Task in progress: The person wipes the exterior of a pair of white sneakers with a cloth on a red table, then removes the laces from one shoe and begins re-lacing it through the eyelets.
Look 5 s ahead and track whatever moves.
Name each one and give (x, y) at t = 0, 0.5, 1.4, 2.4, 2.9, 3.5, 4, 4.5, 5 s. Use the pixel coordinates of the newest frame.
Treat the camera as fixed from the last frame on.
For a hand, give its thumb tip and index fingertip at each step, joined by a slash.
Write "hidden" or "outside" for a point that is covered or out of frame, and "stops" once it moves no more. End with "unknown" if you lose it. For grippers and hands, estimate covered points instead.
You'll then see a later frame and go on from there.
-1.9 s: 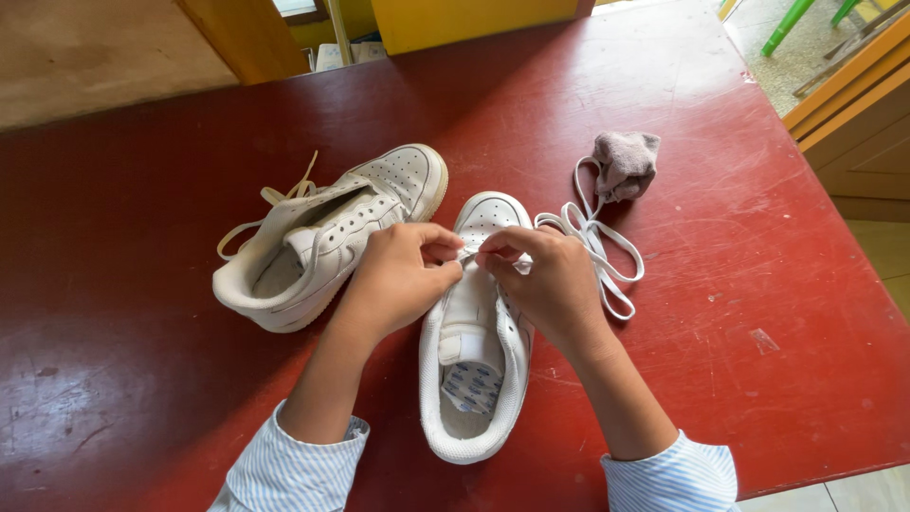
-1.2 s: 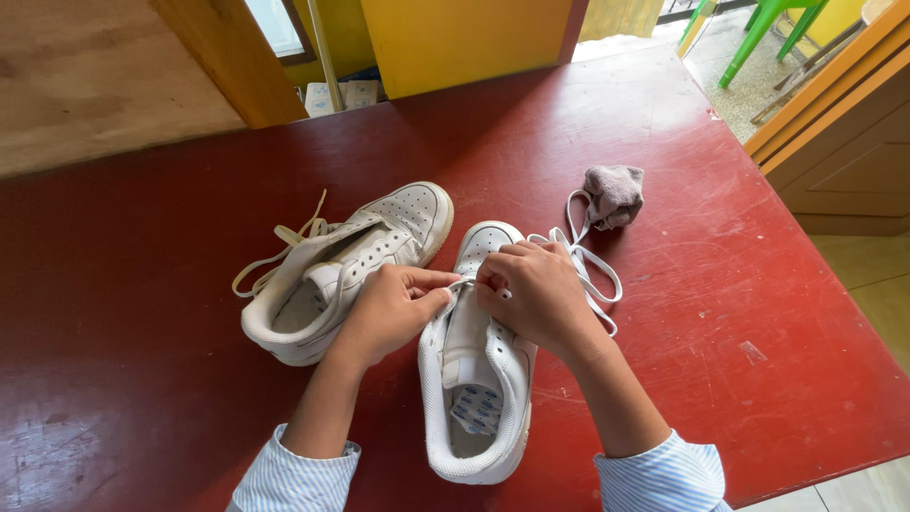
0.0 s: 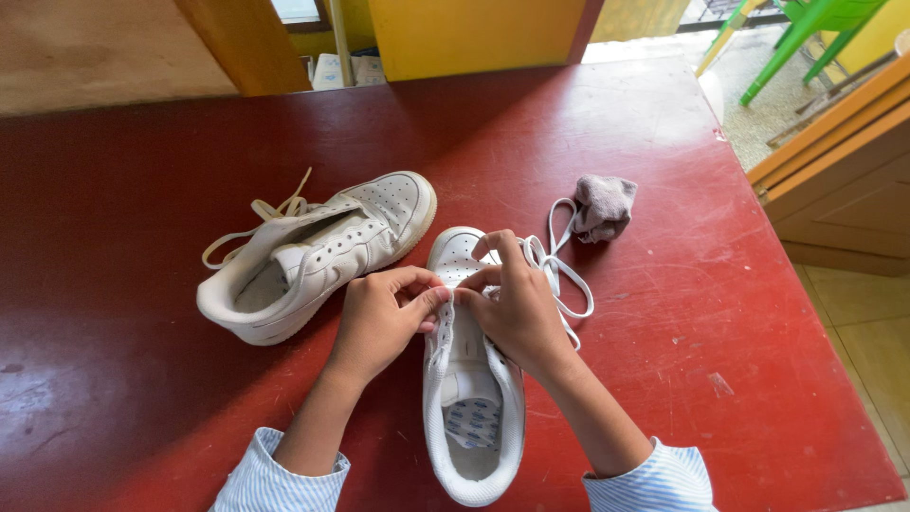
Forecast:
clean white sneaker with blue-patterned insole: (472, 367) (464, 367) (459, 367) (457, 361) (451, 358) (453, 363) stops
white flat shoelace: (555, 270) (537, 272) (502, 279) (542, 271) (425, 285) (431, 288) (440, 293) (445, 291) (448, 294)
left hand: (446, 293)/(444, 291) (420, 278)/(419, 282) (413, 311)/(420, 291) (410, 306)/(417, 291) (275, 278)/(278, 270) (260, 275)/(281, 275) (407, 293)/(419, 279) (375, 312)/(369, 317) (339, 305)/(349, 347)
right hand: (458, 293)/(479, 253) (446, 315)/(447, 268) (501, 301)/(484, 275) (466, 333)/(460, 322) (467, 323)/(471, 315) (468, 315)/(469, 302) (465, 310)/(455, 292) (471, 298)/(468, 281) (616, 261)/(599, 289)

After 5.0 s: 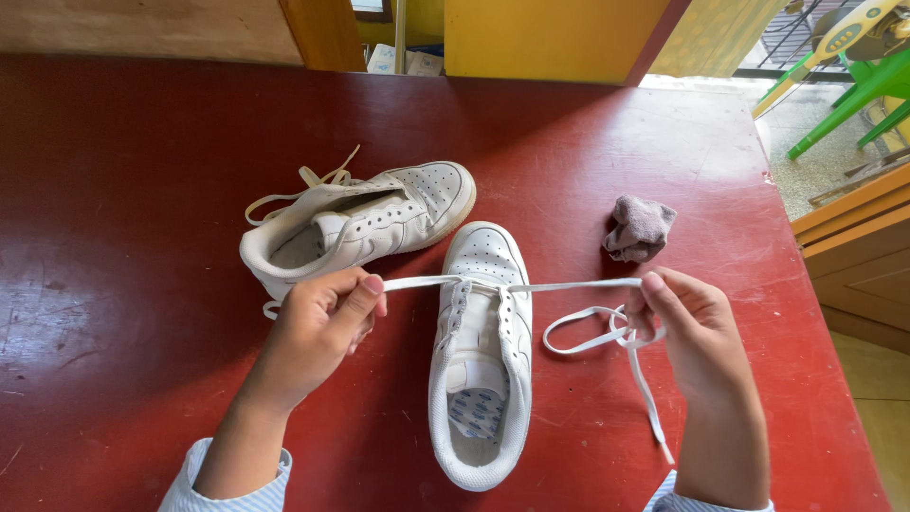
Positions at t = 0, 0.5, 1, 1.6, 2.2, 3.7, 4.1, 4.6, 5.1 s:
clean white sneaker with blue-patterned insole: (481, 356) (481, 356) (481, 368) (475, 383) (492, 384) stops
white flat shoelace: (481, 284) (490, 301) (530, 345) (521, 416) outside (536, 390) (541, 366) (618, 441) (624, 301)
left hand: (381, 279)/(382, 320) (493, 361)/(482, 357) (491, 341)/(525, 296) (468, 350)/(501, 343) outside (472, 386)/(465, 390) (467, 360)/(465, 371) (648, 431)/(621, 417) (531, 325)/(542, 311)
right hand: (648, 276)/(627, 302) (502, 326)/(482, 349) (550, 355)/(539, 391) (555, 472)/outside outside (621, 380)/(626, 417) (663, 357)/(655, 387) (621, 436)/(597, 426) (734, 312)/(731, 327)

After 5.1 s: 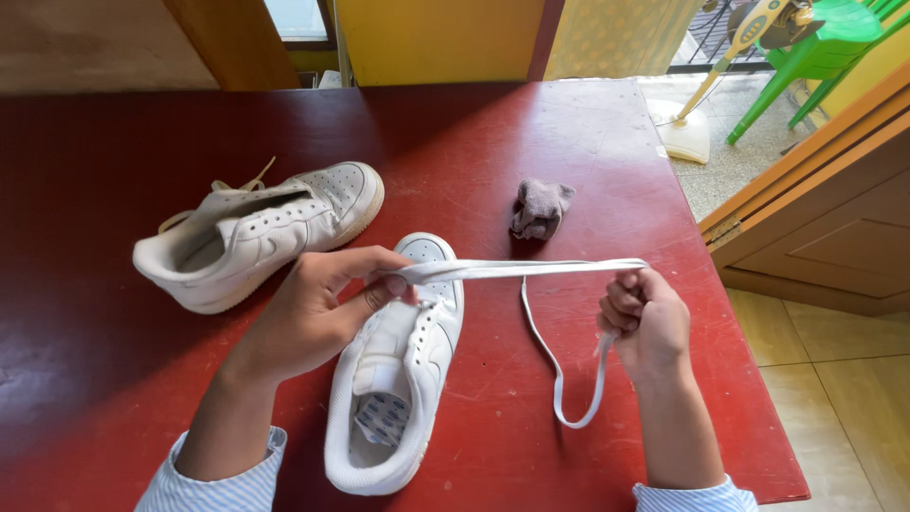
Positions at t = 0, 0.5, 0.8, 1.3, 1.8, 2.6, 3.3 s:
clean white sneaker with blue-patterned insole: (395, 363) (395, 363) (411, 353) (411, 352) (402, 352) (399, 351) (403, 323)
white flat shoelace: (519, 267) (422, 270) (461, 290) (477, 273) (388, 275) (404, 276) (446, 295)
left hand: (407, 286)/(421, 275) (315, 193)/(292, 163) (408, 281)/(414, 242) (407, 279)/(395, 278) (230, 185)/(230, 201) (339, 257)/(338, 262) (463, 352)/(456, 347)
right hand: (636, 275)/(631, 288) (434, 300)/(450, 269) (503, 260)/(498, 247) (446, 281)/(489, 269) (419, 313)/(397, 283) (422, 296)/(408, 279) (467, 297)/(440, 321)

